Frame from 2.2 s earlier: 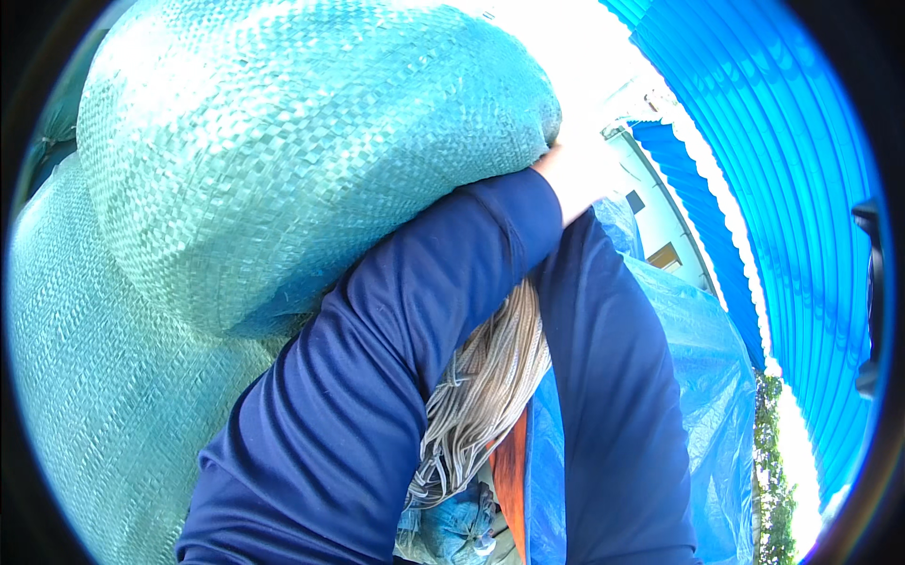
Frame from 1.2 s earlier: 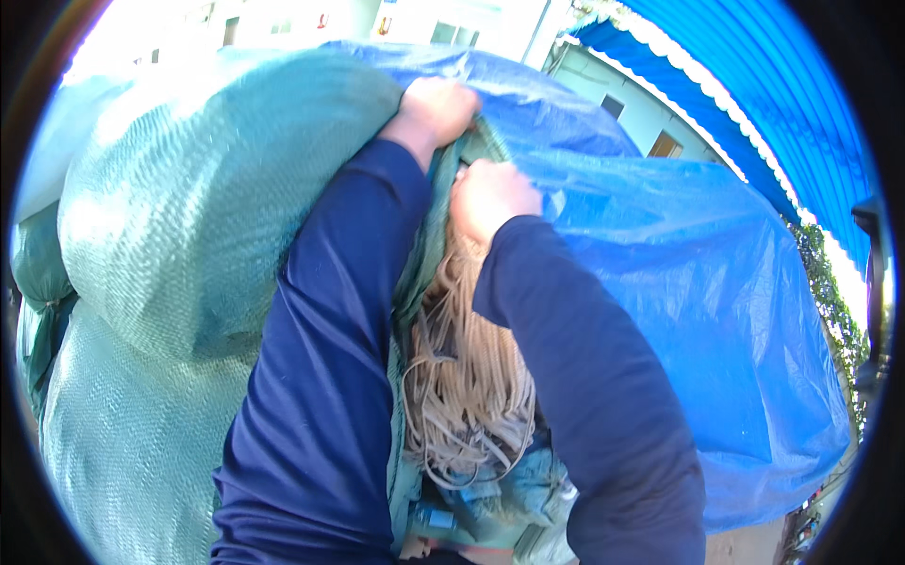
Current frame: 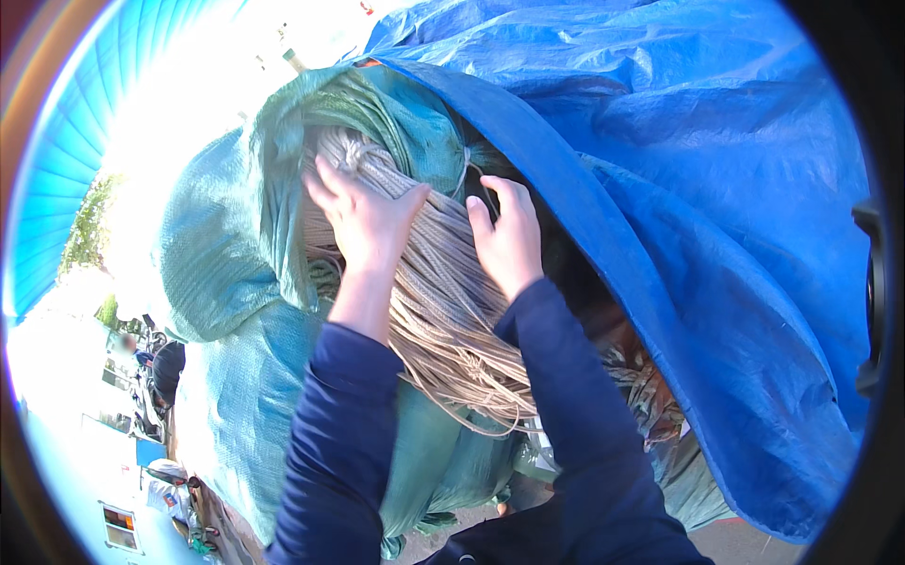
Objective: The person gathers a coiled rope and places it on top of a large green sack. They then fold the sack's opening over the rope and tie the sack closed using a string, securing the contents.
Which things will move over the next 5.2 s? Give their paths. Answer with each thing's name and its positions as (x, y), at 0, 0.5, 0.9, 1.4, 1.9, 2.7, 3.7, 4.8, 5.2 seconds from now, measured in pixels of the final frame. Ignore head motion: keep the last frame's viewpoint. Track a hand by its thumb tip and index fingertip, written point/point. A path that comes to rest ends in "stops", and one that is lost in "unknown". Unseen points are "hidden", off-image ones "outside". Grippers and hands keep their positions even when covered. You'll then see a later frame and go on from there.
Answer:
coiled beige rope bundle: (431, 282) (389, 341) (384, 358) (365, 354) (361, 353) (341, 313) (351, 308) stops
thin white tie string: (464, 169) (464, 169) (464, 169) (428, 231) (432, 216) (419, 219) (427, 220) (431, 227) (422, 224)
left hand: (413, 192)/(318, 160) (403, 267)/(430, 235) (406, 318)/(381, 303) (405, 313)/(397, 300) (405, 301)/(404, 278) (402, 321)/(400, 298) (408, 319)/(402, 299) stops
right hand: (471, 209)/(481, 204) (283, 405)/(290, 359) (437, 284)/(445, 279) (438, 303)/(445, 285) (425, 265)/(424, 257) (415, 237)/(418, 236) (435, 241)/(433, 230) (427, 245)/(428, 239) (422, 244)/(420, 238)

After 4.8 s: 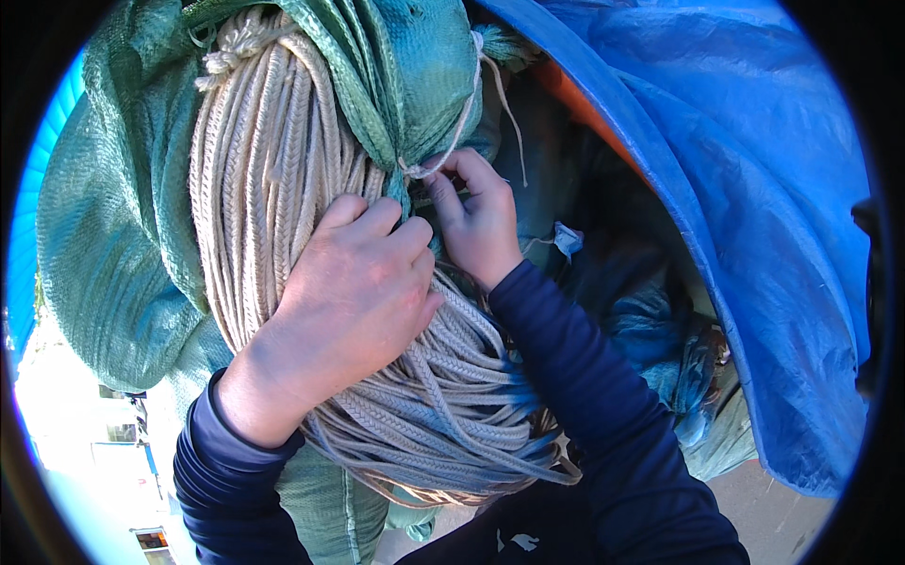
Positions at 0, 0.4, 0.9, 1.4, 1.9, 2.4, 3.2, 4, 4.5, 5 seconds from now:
large green woven sack: (153, 141) (152, 139) (152, 134) (154, 125) (152, 140) (161, 92) (161, 91) (157, 98) (152, 106) (153, 112)
coiled beige rope bundle: (325, 282) (322, 281) (322, 282) (339, 284) (332, 288) (305, 264) stops
thin white tie string: (447, 151) (433, 147) (454, 128) (467, 111) (453, 144) (433, 152) (425, 152) (441, 150) stops
left hand: (429, 302)/(412, 278) (432, 304)/(412, 280) (431, 306)/(412, 282) (432, 301)/(413, 277) (433, 305)/(412, 279) (418, 320)/(402, 280) (412, 328)/(409, 274) (419, 324)/(408, 284) (426, 316)/(409, 285) (428, 320)/(412, 286)
right hand: (431, 179)/(432, 171) (424, 179)/(422, 171) (423, 192)/(427, 175) (417, 182)/(425, 175) (448, 175)/(455, 165) (421, 185)/(423, 174) (415, 184)/(413, 178) (423, 173)/(436, 164) (416, 189)/(418, 176) (415, 182)/(416, 179)

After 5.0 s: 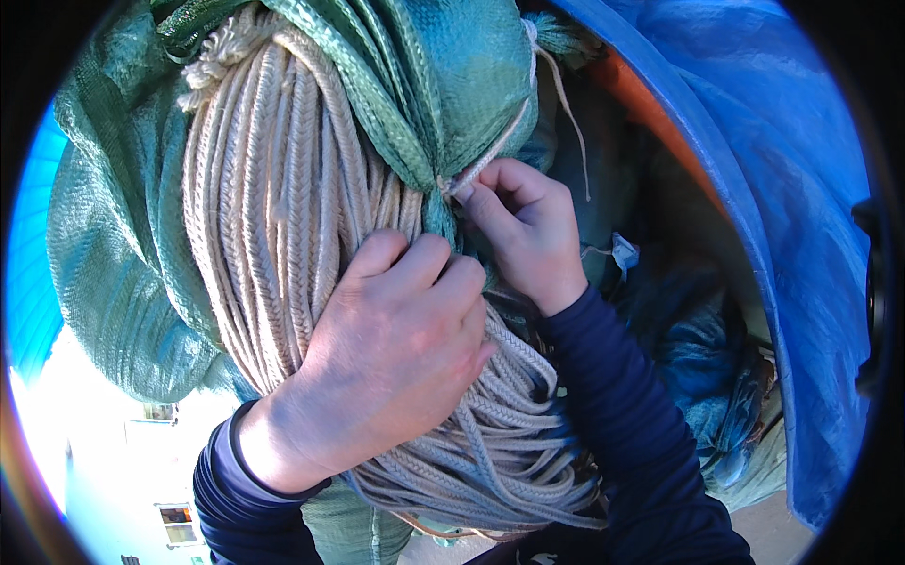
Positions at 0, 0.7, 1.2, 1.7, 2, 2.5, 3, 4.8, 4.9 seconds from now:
large green woven sack: (141, 141) (146, 131) (147, 133) (150, 119) (142, 124) (145, 143) (147, 126) stops
coiled beige rope bundle: (328, 297) (339, 296) (336, 296) (349, 311) (357, 314) (347, 304) (362, 319) (349, 325) (359, 316)
thin white tie string: (484, 160) (483, 160) (482, 160) (492, 148) (487, 140) (478, 155) (485, 141) stops
left hand: (471, 359)/(454, 322) (466, 356)/(448, 321) (464, 355)/(448, 321) (475, 347)/(454, 317) (470, 347)/(448, 317) (473, 348)/(451, 318) (475, 339)/(448, 313) (468, 359)/(449, 322) (469, 349)/(445, 314)
right hand: (460, 197)/(461, 194) (468, 190)/(465, 181) (462, 203)/(459, 193) (446, 186)/(459, 207) (454, 182)/(459, 195) (449, 190)/(450, 201) (454, 196)/(462, 193) (448, 196)/(452, 213) (456, 178)/(451, 199)

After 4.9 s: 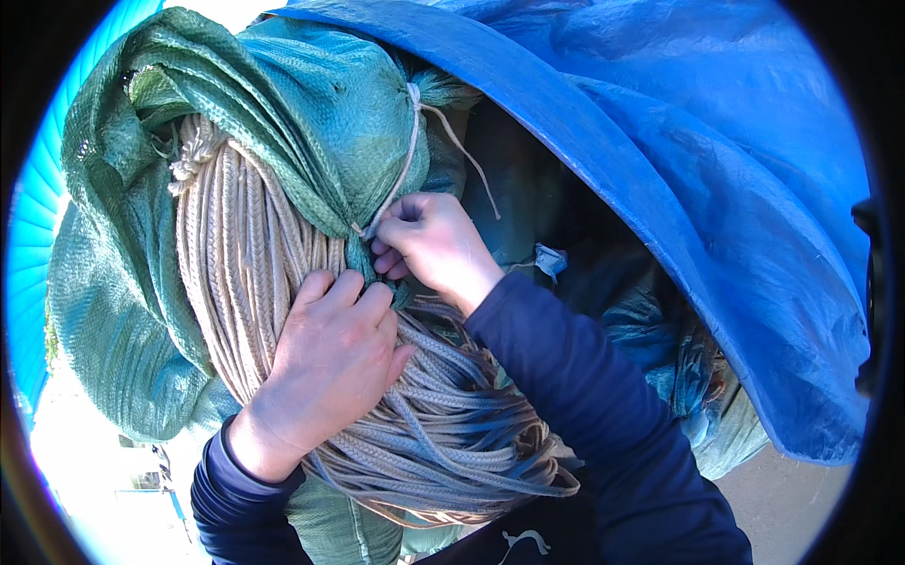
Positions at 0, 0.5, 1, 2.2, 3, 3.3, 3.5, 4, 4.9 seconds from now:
large green woven sack: (139, 198) (142, 221) (141, 206) (139, 246) (141, 241) (146, 197) (145, 181) (233, 93) (240, 111)
coiled beige rope bundle: (311, 339) (305, 337) (307, 335) (326, 335) (326, 344) (352, 383) stops
thin white tie string: (396, 191) (393, 199) (398, 197) (430, 139) (412, 189) (400, 191) (400, 163) (384, 191) (366, 195)
left hand: (402, 356)/(378, 330) (406, 358)/(384, 334) (404, 352)/(384, 331) (409, 352)/(388, 331) (409, 347)/(386, 327) (383, 251)/(381, 236) (364, 221)/(358, 217) (351, 222)/(347, 216) (338, 236)/(335, 221)
right hand: (372, 222)/(372, 239) (383, 231)/(375, 233) (375, 232)/(374, 234) (382, 232)/(385, 233) (388, 206)/(393, 230) (386, 212)/(375, 226) (381, 208)/(366, 219) (368, 213)/(361, 216) (362, 232)/(363, 221)

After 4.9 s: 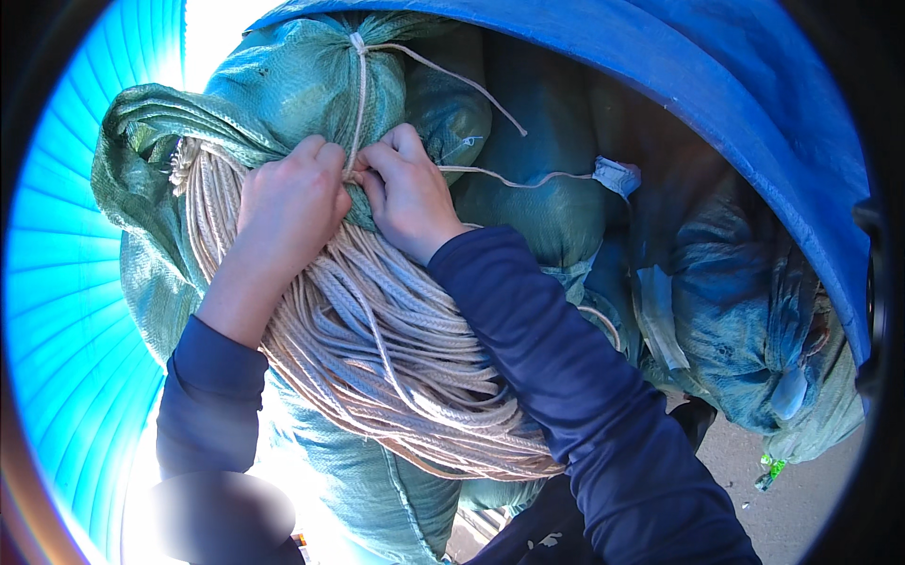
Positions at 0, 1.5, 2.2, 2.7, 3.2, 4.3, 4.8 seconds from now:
left hand: (336, 187)/(328, 175) (338, 184)/(329, 172) (334, 180)/(325, 177) (333, 182)/(325, 173) (345, 182)/(336, 172) (349, 177)/(338, 172) (343, 177)/(344, 165)
right hand: (364, 178)/(362, 168) (372, 171)/(373, 164) (360, 168)/(360, 165) (358, 165)/(368, 173) (362, 162)/(372, 171) (368, 159)/(373, 165) (361, 145)/(368, 156)

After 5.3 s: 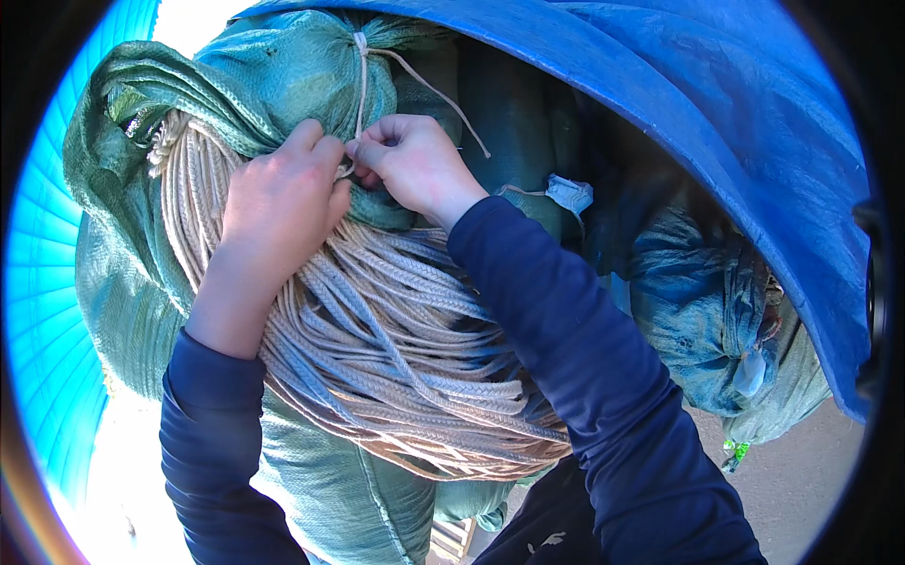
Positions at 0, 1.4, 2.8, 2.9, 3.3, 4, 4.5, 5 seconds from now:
large green woven sack: (209, 96) (214, 95) (152, 275) (152, 275) (112, 299) (94, 277) (109, 287) (144, 249)
coiled beige rope bundle: (353, 318) (353, 318) (367, 350) (374, 340) (310, 314) (300, 268) (296, 257) (291, 299)
thin white tie string: (358, 133) (362, 160) (372, 145) stops
left hand: (332, 175)/(320, 173) (305, 178)/(313, 159) (272, 229)/(235, 230) (269, 214)/(235, 209) (184, 192)/(163, 197) (170, 172)/(155, 161) (171, 174)/(165, 173) (222, 256)/(200, 248)
right hand: (347, 148)/(357, 162) (374, 185)/(381, 186) (280, 142)/(299, 96) (233, 102)/(274, 42) (249, 36)/(255, 45) (204, 77)/(247, 56) (232, 52)/(253, 39) (264, 32)/(279, 7)

